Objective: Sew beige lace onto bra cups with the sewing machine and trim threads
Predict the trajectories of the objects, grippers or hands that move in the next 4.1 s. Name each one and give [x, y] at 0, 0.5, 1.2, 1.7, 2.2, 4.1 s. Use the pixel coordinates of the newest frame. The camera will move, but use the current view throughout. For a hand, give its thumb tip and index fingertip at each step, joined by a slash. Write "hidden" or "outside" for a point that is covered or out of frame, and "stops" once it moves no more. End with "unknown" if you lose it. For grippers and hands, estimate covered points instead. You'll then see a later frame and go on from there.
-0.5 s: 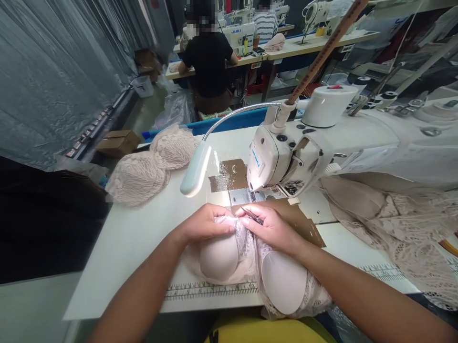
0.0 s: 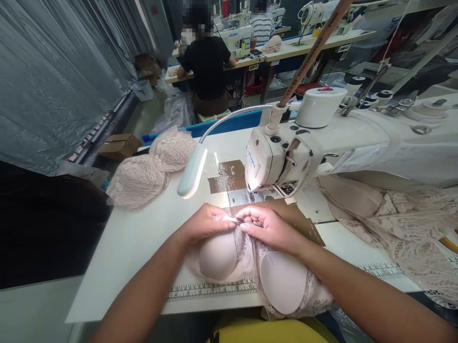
small dark metal thread snips: [240, 221] [238, 222] [248, 215] [240, 221] [243, 216] [250, 220]
left hand: [237, 225]/[235, 228] [240, 229]/[234, 232] [227, 228]/[229, 213] [237, 228]/[235, 232] [237, 229]/[236, 233] [232, 226]/[231, 230]
right hand: [241, 225]/[234, 220] [238, 228]/[235, 220] [240, 220]/[244, 225] [243, 223]/[238, 220] [243, 218]/[242, 220] [239, 226]/[244, 232]

